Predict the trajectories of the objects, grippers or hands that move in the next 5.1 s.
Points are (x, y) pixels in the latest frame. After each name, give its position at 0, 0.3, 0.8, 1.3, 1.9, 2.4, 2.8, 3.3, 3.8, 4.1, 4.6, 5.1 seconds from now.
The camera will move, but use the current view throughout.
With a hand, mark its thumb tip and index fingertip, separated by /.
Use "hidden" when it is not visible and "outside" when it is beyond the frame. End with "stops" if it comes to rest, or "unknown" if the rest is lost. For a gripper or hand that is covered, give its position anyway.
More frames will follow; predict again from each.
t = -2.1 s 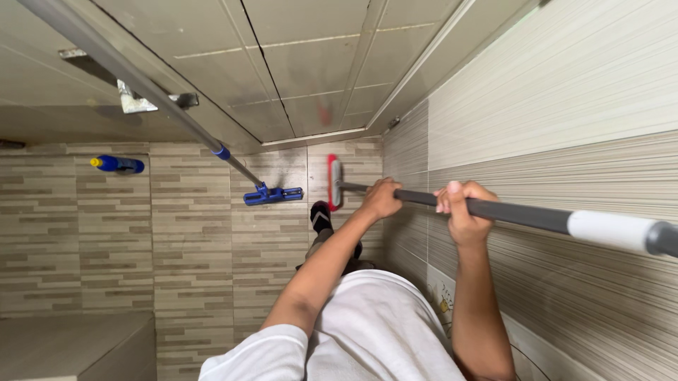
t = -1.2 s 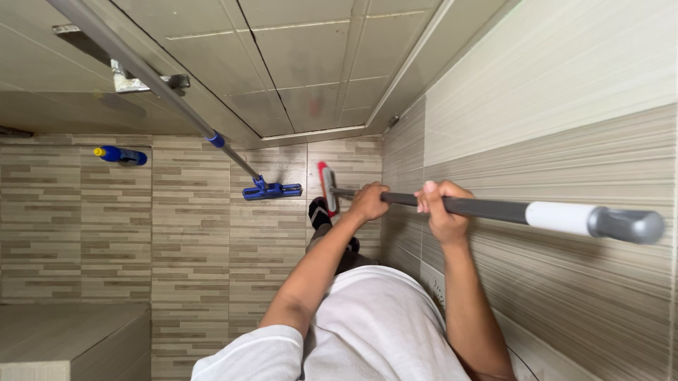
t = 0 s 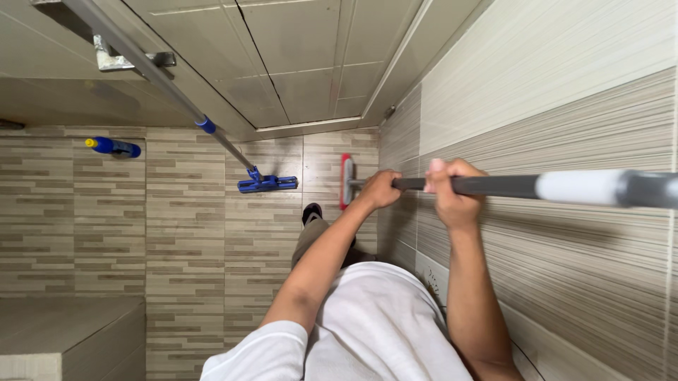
red floor brush with long grey handle: (407, 183) (387, 181) (382, 174) (380, 165) (385, 169) (379, 169) (393, 169) (376, 169) (397, 160) (384, 158) (385, 161) (393, 159)
left hand: (402, 189)/(400, 188) (393, 189)/(391, 182) (378, 183)/(378, 181) (381, 175)/(385, 170) (380, 178)/(379, 174) (378, 175)/(379, 168) (389, 177)/(388, 174) (378, 175)/(376, 172) (394, 165)/(391, 165) (389, 165)/(388, 160) (375, 169)/(377, 165) (400, 167)/(402, 160)
right hand: (433, 162)/(437, 186) (390, 168)/(399, 186) (411, 148)/(414, 172) (379, 146)/(385, 168) (405, 147)/(410, 173) (390, 155)/(397, 178) (416, 148)/(420, 174) (386, 152)/(394, 173) (425, 136)/(429, 162) (388, 145)/(397, 166) (426, 133)/(426, 156) (396, 141)/(403, 161)

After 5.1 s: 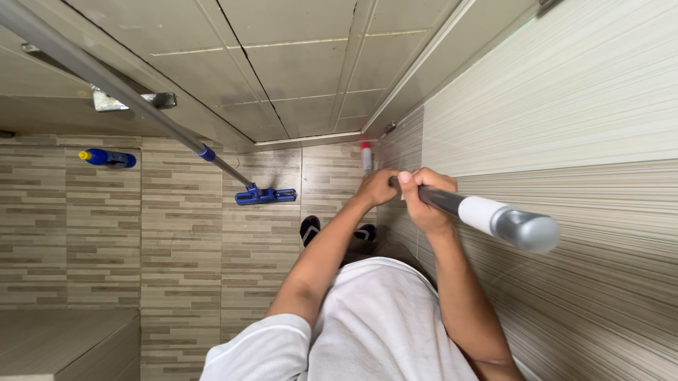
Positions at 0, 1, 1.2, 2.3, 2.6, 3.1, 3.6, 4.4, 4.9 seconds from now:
red floor brush with long grey handle: (395, 183) (396, 188) (382, 188) (370, 192) (370, 198) (385, 225) (397, 261) (392, 331) (377, 329)
left hand: (401, 188)/(402, 180) (400, 195)/(399, 189) (379, 191)/(379, 190) (368, 195)/(366, 193) (366, 201)/(367, 196) (383, 227)/(385, 223) (386, 254)/(388, 249) (383, 308)/(381, 304) (374, 311)/(376, 305)
right hand: (401, 174)/(408, 192) (405, 176)/(413, 194) (395, 175)/(403, 194) (392, 173)/(398, 196) (400, 182)/(402, 205) (396, 222)/(398, 242) (430, 268)/(431, 287) (424, 365)/outside (392, 362)/(395, 377)

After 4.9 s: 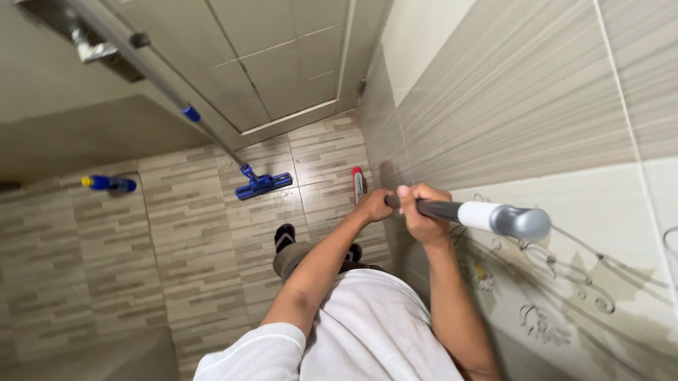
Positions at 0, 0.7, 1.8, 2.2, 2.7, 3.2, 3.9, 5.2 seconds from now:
red floor brush with long grey handle: (392, 201) (378, 216) (370, 221) (352, 230) (362, 236) (368, 229) (348, 208) (382, 202)
left hand: (392, 207)/(392, 204) (378, 221)/(379, 217) (375, 229)/(380, 228) (354, 239)/(361, 227) (370, 233)/(370, 229) (368, 230)/(363, 229) (353, 215)/(351, 212) (385, 208)/(384, 204)
right hand: (401, 186)/(408, 205) (396, 207)/(391, 223) (368, 209)/(368, 227) (350, 217)/(354, 240) (362, 219)/(364, 244) (366, 206)/(370, 231) (361, 198)/(364, 222) (392, 190)/(396, 210)

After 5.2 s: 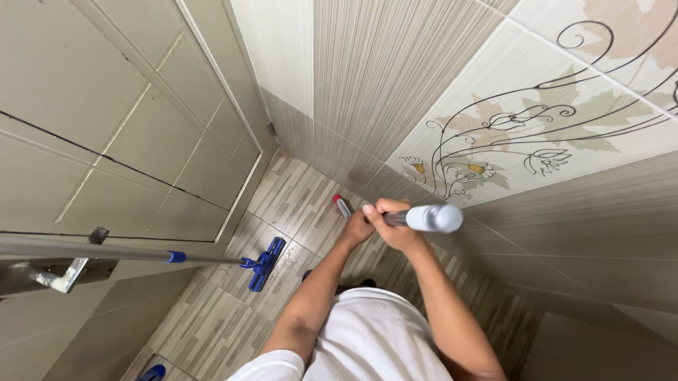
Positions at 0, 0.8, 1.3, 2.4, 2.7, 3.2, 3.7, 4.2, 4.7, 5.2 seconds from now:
red floor brush with long grey handle: (370, 218) (380, 218) (405, 214) (425, 200) (409, 213) (422, 208) (416, 221) (427, 208) (419, 222) (414, 213)
left hand: (378, 217)/(374, 214) (385, 224)/(387, 218) (407, 222)/(403, 217) (423, 210)/(420, 206) (411, 219)/(409, 211) (417, 218)/(416, 214) (414, 228)/(411, 223) (423, 216)/(422, 212) (415, 229)/(411, 231) (419, 219)/(413, 214)
right hand: (366, 208)/(384, 220) (378, 201)/(392, 217) (412, 192)/(426, 206) (455, 183)/(458, 196) (414, 200)/(430, 213) (444, 184)/(456, 203) (431, 205)/(447, 220) (444, 192)/(455, 212) (440, 195)/(453, 214) (420, 214)/(434, 225)

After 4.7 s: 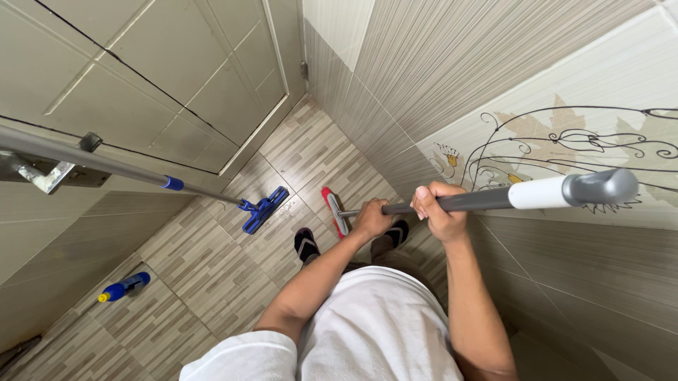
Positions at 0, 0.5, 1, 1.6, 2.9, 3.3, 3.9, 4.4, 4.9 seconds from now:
red floor brush with long grey handle: (396, 208) (394, 199) (394, 209) (375, 217) (422, 190) (401, 196) (406, 186) (399, 193) (404, 189)
left hand: (393, 213)/(389, 214) (400, 203)/(395, 197) (390, 214)/(389, 210) (379, 220)/(379, 215) (414, 199)/(413, 191) (400, 198)/(396, 190) (402, 192)/(404, 184) (396, 197)/(394, 196) (406, 195)/(404, 182)
right hand: (421, 188)/(431, 211) (395, 206)/(407, 219) (416, 197)/(423, 220) (379, 219)/(397, 234) (451, 170)/(460, 192) (414, 181)/(427, 198) (423, 174)/(434, 193) (420, 176)/(432, 195) (412, 179)/(422, 197)

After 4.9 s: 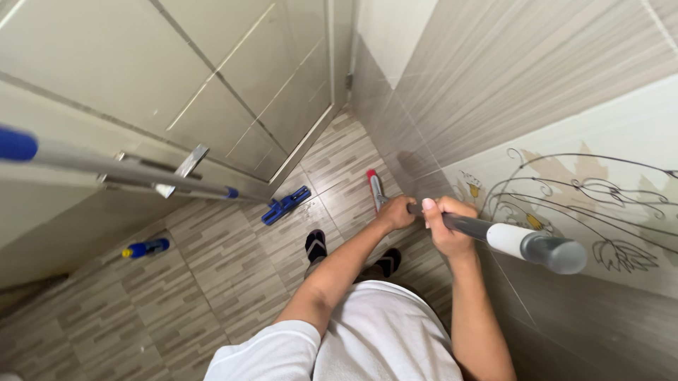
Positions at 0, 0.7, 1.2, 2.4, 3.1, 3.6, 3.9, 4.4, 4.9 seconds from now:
red floor brush with long grey handle: (415, 210) (405, 207) (403, 208) (395, 206) (391, 202) (391, 212) (397, 199) (381, 212) (392, 205)
left hand: (415, 216)/(415, 203) (404, 218)/(403, 211) (402, 218)/(402, 213) (392, 213)/(394, 206) (398, 209)/(394, 205) (386, 219)/(387, 216) (402, 207)/(400, 203) (380, 221)/(382, 214) (397, 213)/(398, 206)
right hand: (427, 201)/(433, 220) (424, 190)/(427, 215) (421, 193)/(425, 217) (411, 196)/(416, 218) (396, 198)/(405, 216) (413, 190)/(416, 213) (406, 191)/(413, 212) (394, 194)/(401, 217) (400, 198)/(409, 218)

